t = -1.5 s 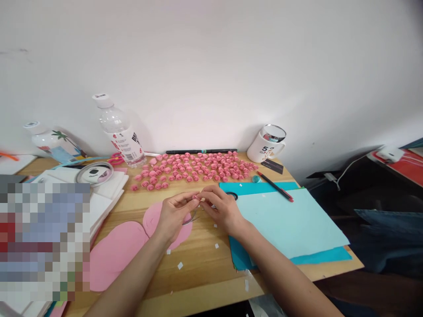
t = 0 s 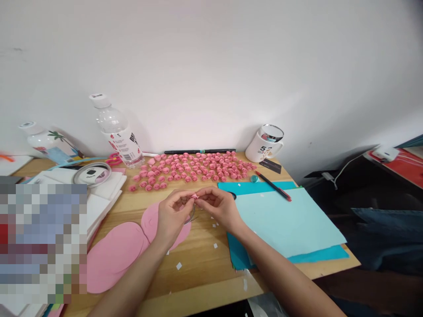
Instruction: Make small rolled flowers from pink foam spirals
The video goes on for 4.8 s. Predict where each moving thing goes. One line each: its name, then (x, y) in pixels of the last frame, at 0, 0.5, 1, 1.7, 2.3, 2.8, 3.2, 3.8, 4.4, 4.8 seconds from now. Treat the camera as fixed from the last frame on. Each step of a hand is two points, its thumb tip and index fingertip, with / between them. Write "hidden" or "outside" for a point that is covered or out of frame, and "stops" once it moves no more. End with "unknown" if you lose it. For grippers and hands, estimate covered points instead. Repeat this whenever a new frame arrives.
small pink rolled foam flower: (194, 197) (194, 198) (193, 200) (193, 199) (195, 202) (193, 194) (191, 189) (188, 180) hidden hidden
left hand: (195, 200)/(196, 196) (195, 202)/(197, 197) (192, 202)/(196, 200) (193, 201)/(194, 200) (196, 201)/(195, 197) (197, 204)/(194, 198) (197, 204)/(193, 202) (179, 195)/(180, 195) (183, 209)/(186, 215) (178, 214)/(180, 223)
right hand: (197, 202)/(197, 198) (197, 202)/(197, 198) (199, 204)/(194, 204) (196, 204)/(192, 200) (197, 202)/(193, 197) (197, 205)/(189, 197) (194, 209)/(185, 198) (188, 182)/(186, 180) (130, 174)/(133, 173) (127, 176)/(133, 172)

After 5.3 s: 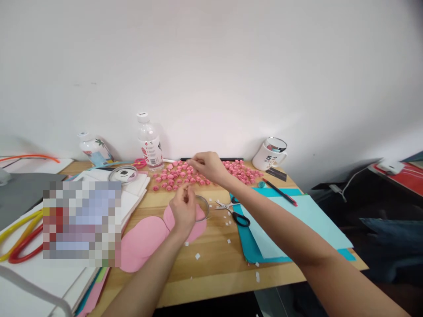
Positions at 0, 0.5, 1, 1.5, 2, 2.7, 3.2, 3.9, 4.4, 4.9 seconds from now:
thin roll of tape: (199, 209) (196, 208) (237, 196) (263, 206) stops
pink foam spiral: (182, 221) (182, 221) (182, 221) (187, 222) (204, 191) (208, 190) (205, 199) (205, 213) (201, 216) (207, 220)
left hand: (191, 189)/(192, 185) (182, 179)/(184, 178) (182, 205)/(186, 198) (175, 216)/(183, 202) (208, 191)/(201, 189) (207, 191)/(206, 188) (202, 188)/(203, 189) (205, 194)/(207, 197) (206, 193)/(205, 197) (209, 194)/(207, 199)
right hand: (188, 165)/(190, 170) (207, 220)/(202, 220) (239, 207)/(238, 208) (263, 210)/(262, 212) (216, 222)/(214, 191) (212, 195)/(210, 185) (206, 205)/(202, 200) (215, 189)/(210, 197) (213, 196)/(208, 196) (211, 196)/(210, 194)

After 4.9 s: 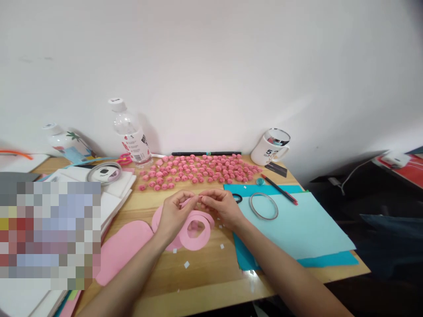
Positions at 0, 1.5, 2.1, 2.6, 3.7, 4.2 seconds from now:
pink foam spiral: (195, 229) (196, 228) (197, 225) (200, 219) (204, 235) (200, 219)
left hand: (199, 197)/(197, 203) (198, 198)/(198, 203) (200, 198)/(198, 203) (201, 199)/(200, 205) (208, 211)/(204, 222) (201, 200)/(201, 212)
right hand: (202, 199)/(201, 196) (203, 200)/(202, 191) (203, 201)/(203, 190) (202, 204)/(203, 193) (200, 227)/(195, 197) (202, 201)/(199, 198)

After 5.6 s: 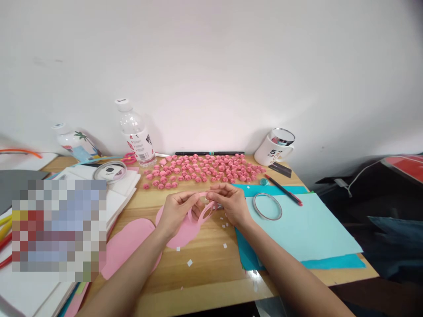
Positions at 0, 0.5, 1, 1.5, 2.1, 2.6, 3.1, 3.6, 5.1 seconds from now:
left hand: (201, 195)/(204, 203) (198, 193)/(200, 205) (200, 194)/(201, 205) (201, 195)/(201, 206) (198, 194)/(199, 205) (199, 194)/(199, 206) (199, 194)/(199, 206) (198, 194)/(198, 206) (200, 195)/(200, 211)
right hand: (210, 195)/(212, 190) (211, 193)/(208, 191) (212, 193)/(212, 189) (211, 194)/(212, 191) (213, 190)/(214, 188) (213, 190)/(216, 186) (215, 188)/(216, 187) (215, 188)/(216, 184) (213, 191)/(216, 190)

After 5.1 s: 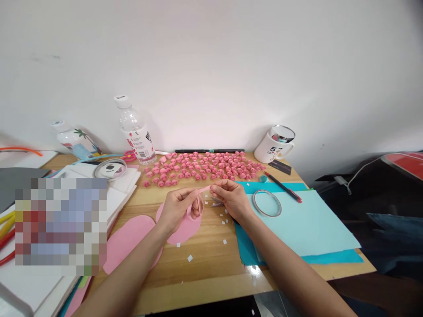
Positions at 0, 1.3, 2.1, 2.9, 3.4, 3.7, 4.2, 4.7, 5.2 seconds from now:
left hand: (200, 192)/(199, 207) (199, 191)/(198, 206) (200, 191)/(198, 207) (199, 192)/(200, 205) (200, 193)/(202, 202) (199, 193)/(199, 204) (202, 193)/(203, 198) stops

